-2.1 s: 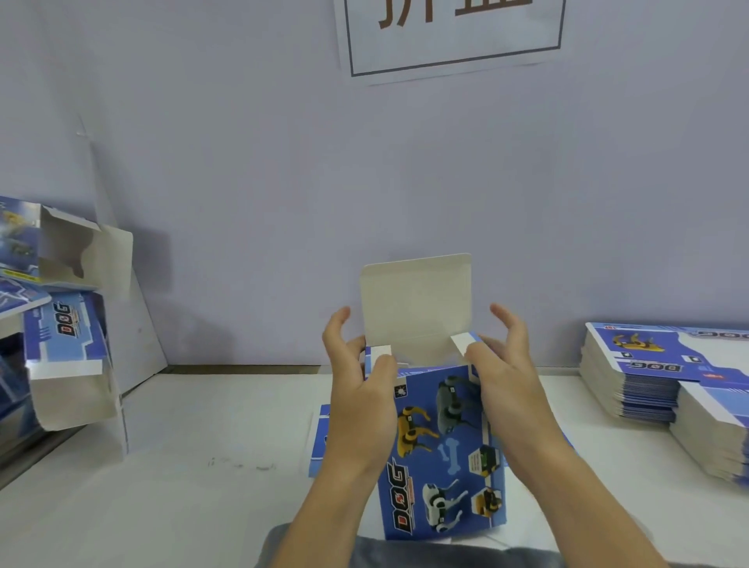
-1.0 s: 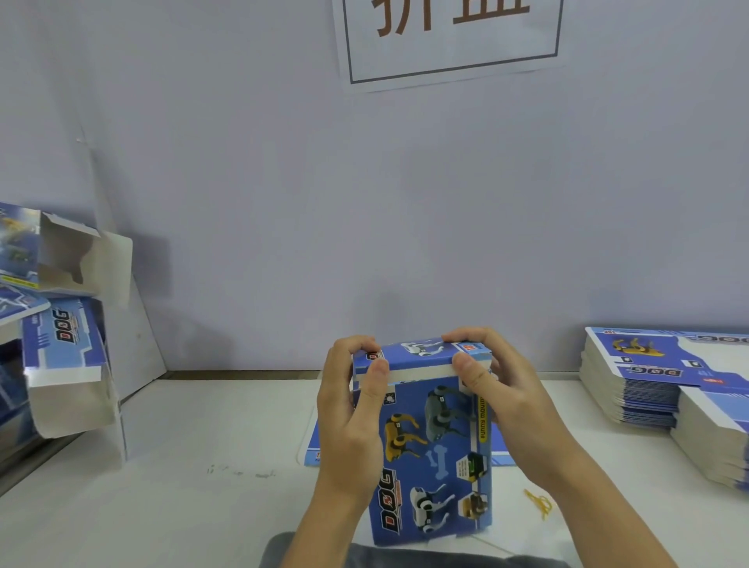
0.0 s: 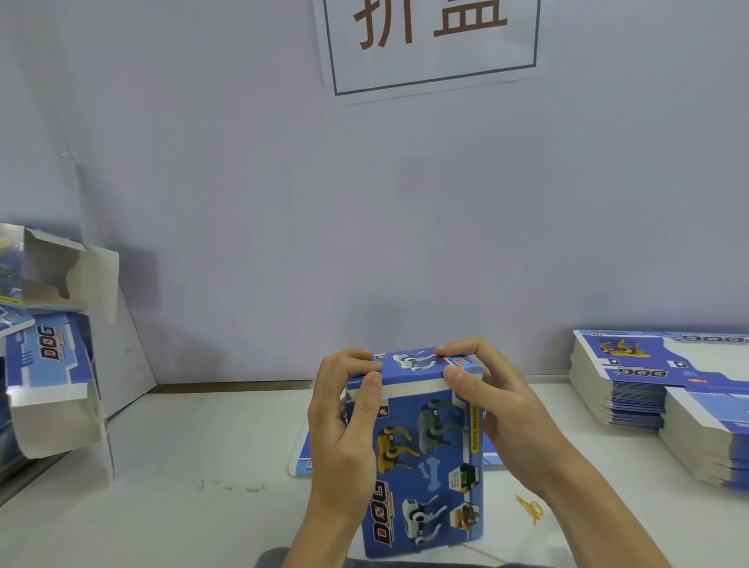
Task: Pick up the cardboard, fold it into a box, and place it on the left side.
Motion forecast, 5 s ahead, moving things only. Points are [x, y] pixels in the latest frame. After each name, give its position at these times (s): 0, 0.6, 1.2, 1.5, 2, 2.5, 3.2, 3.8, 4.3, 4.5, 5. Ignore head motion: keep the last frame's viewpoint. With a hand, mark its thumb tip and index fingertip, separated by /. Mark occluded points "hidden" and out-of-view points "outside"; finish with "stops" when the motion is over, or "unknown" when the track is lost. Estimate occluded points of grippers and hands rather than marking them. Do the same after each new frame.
blue DOG toy box: [419, 452] [421, 450] [466, 358] [459, 460] outside hidden hidden hidden hidden hidden hidden
blue DOG toy box cardboard: [303, 456] [303, 456] [303, 456] [303, 456] [303, 456] [411, 424] [446, 402] [402, 337] [435, 337] [435, 348] [404, 355]
left hand: [370, 376]/[374, 366] [372, 365]/[378, 359] [403, 402]/[390, 361] [345, 423]/[369, 404] [345, 358]/[325, 326] [372, 440]/[368, 425] [452, 464]/[439, 452] [339, 356]/[322, 332] [378, 376]/[393, 352] [389, 411]/[413, 371] [437, 404]/[400, 341]
right hand: [437, 361]/[441, 358] [454, 366]/[440, 355] [589, 332]/[532, 318] unknown

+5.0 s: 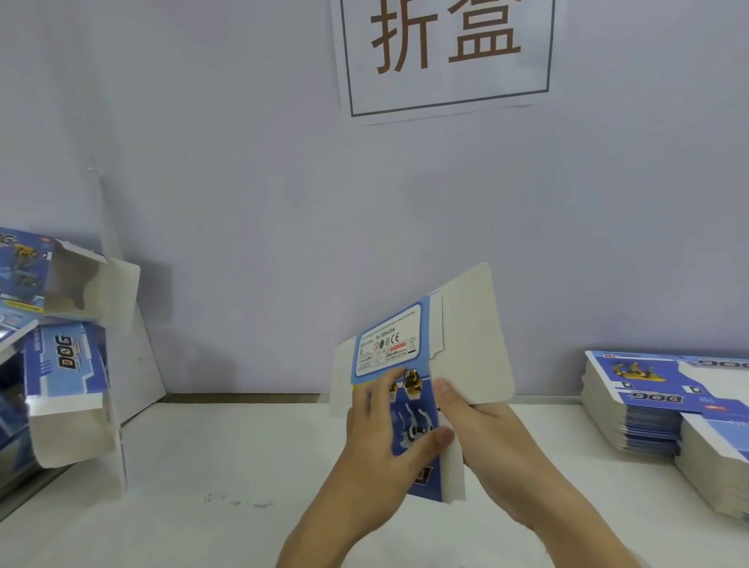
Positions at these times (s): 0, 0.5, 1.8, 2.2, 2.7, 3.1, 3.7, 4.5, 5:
blue DOG toy box cardboard: [419, 377] [413, 387] [422, 387] [430, 395] [480, 401] [456, 373] [469, 388] [470, 344] [426, 405]
left hand: [449, 426]/[412, 359] [399, 416]/[385, 336] [371, 398]/[373, 334] [349, 408]/[400, 350] [461, 504]/[423, 352] [438, 425]/[383, 327] [460, 398]/[412, 321] [442, 365]/[449, 368] [360, 351]/[358, 327]
right hand: [435, 375]/[417, 365] [418, 408]/[392, 418] [468, 409]/[447, 409] [472, 407]/[450, 398] [535, 402]/[500, 380] [502, 337]/[461, 335] [488, 361]/[480, 332] [499, 332]/[496, 321] [436, 341]/[425, 362]

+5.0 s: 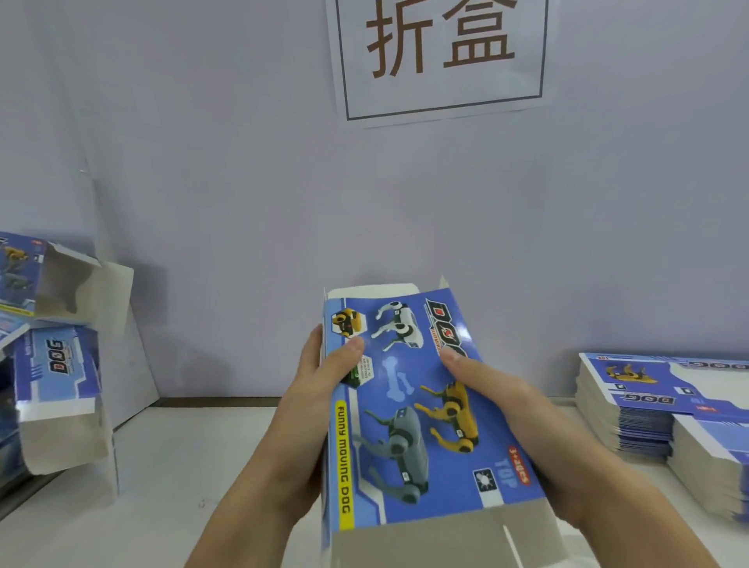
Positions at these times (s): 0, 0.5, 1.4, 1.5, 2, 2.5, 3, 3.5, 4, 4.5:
blue DOG toy box cardboard: [421, 410] [450, 446] [437, 460] [436, 459] [430, 463] [430, 478] [432, 474] [432, 481] stops
left hand: [356, 354]/[354, 330] [392, 353]/[383, 350] [409, 362]/[359, 311] [409, 362]/[370, 312] [367, 338]/[390, 357] [350, 347]/[366, 356] [342, 347]/[362, 331] [346, 358]/[362, 387] [346, 347]/[378, 343] [341, 351]/[376, 380]
right hand: [431, 345]/[421, 366] [455, 374]/[437, 354] [454, 346]/[449, 353] [453, 344]/[454, 356] [430, 331]/[429, 341] [450, 350]/[447, 367] [459, 320]/[449, 339] [463, 350]/[448, 381] [469, 347]/[449, 357] [491, 345]/[467, 379]

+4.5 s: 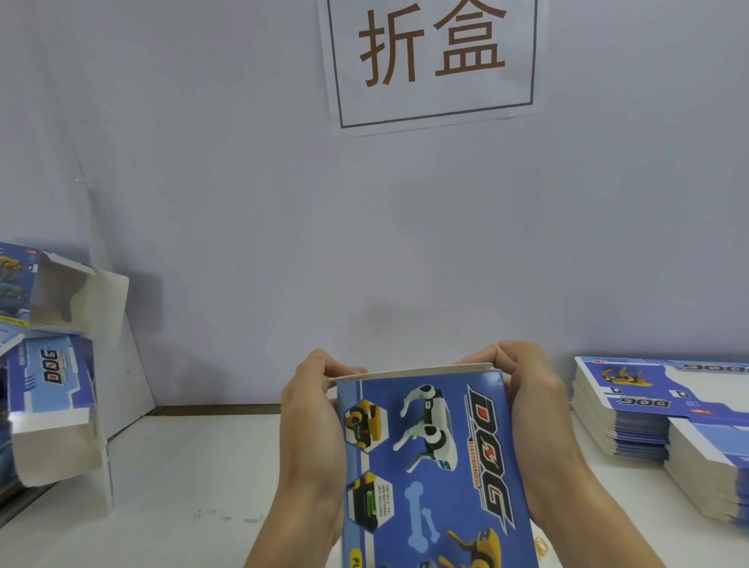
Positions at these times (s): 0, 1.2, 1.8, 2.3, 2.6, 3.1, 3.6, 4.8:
blue DOG toy box cardboard: [431, 492] [499, 514] [468, 521] [469, 520] [447, 501] [438, 447] [419, 446] [423, 470]
left hand: [334, 358]/[370, 388] [398, 429]/[400, 448] [404, 412]/[401, 399] [400, 416]/[401, 403] [338, 392]/[329, 389] [395, 348]/[381, 330] [375, 330]/[357, 316] [370, 329]/[364, 349]
right hand: [484, 351]/[461, 386] [461, 390]/[445, 385] [433, 410]/[424, 404] [438, 419]/[419, 401] [431, 389]/[400, 388] [470, 354]/[456, 328] [472, 312]/[434, 319] [475, 330]/[435, 356]

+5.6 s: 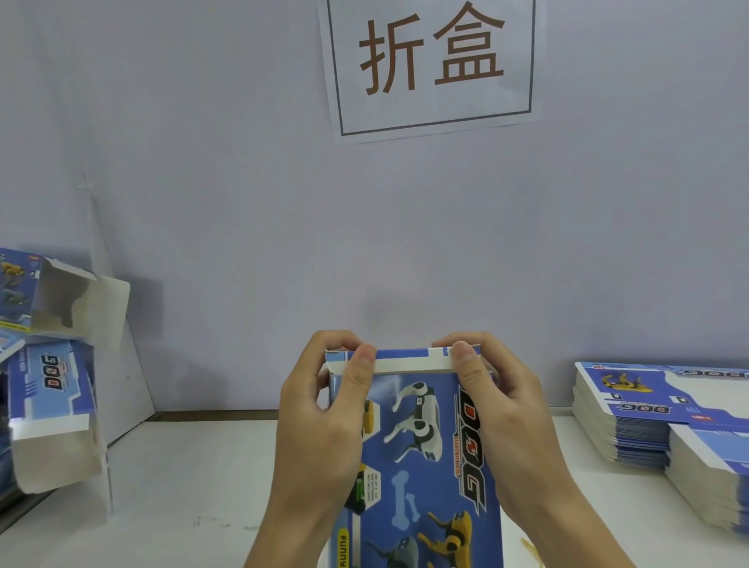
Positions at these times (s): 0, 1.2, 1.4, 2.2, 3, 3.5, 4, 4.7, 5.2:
blue DOG toy box cardboard: [418, 478] [423, 478] [422, 479] [422, 480] [432, 466] [452, 479] [446, 480] [445, 493] [432, 489]
left hand: [375, 353]/[374, 357] [379, 352]/[380, 350] [368, 346]/[372, 333] [372, 377]/[376, 347] [395, 366]/[369, 321] [395, 340]/[384, 399] [377, 342]/[401, 357] [360, 372]/[363, 407] [351, 362]/[358, 399]
right hand: [459, 345]/[437, 359] [466, 352]/[446, 359] [465, 346]/[443, 358] [467, 359]/[445, 363] [459, 352]/[474, 334] [478, 328]/[474, 367] [480, 337]/[463, 368] [446, 391]/[444, 377] [474, 344]/[466, 384]

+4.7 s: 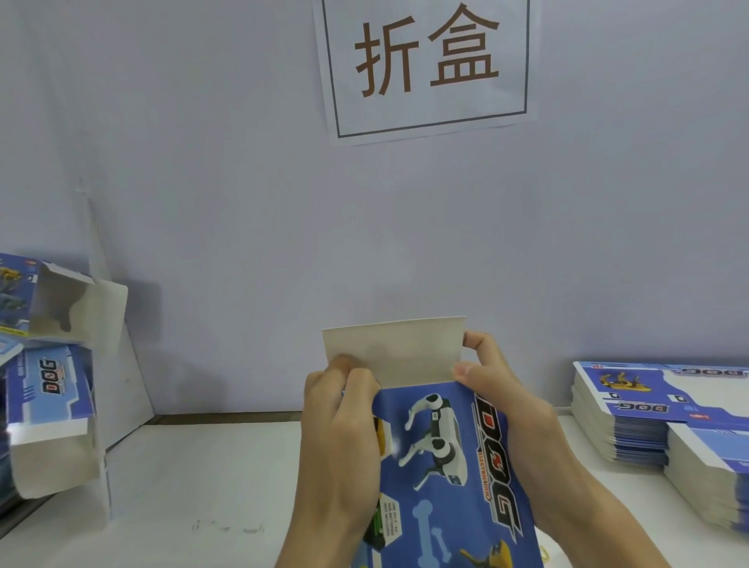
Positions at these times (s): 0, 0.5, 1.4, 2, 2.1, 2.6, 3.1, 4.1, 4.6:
blue DOG toy box cardboard: [442, 494] [429, 491] stops
left hand: [357, 374]/[360, 410] [348, 364]/[355, 401] [360, 345]/[374, 370] [365, 364]/[380, 356] [371, 362]/[385, 361] [389, 358]/[384, 356] [403, 381]/[392, 364] [408, 387]/[403, 377] [403, 384]/[389, 357]
right hand: [443, 392]/[441, 378] [470, 345]/[463, 385] [470, 355]/[454, 370] [468, 367]/[454, 375] [465, 372]/[455, 378] [468, 366]/[449, 344] [464, 368]/[447, 354] [456, 381]/[444, 385] [449, 383]/[441, 379]

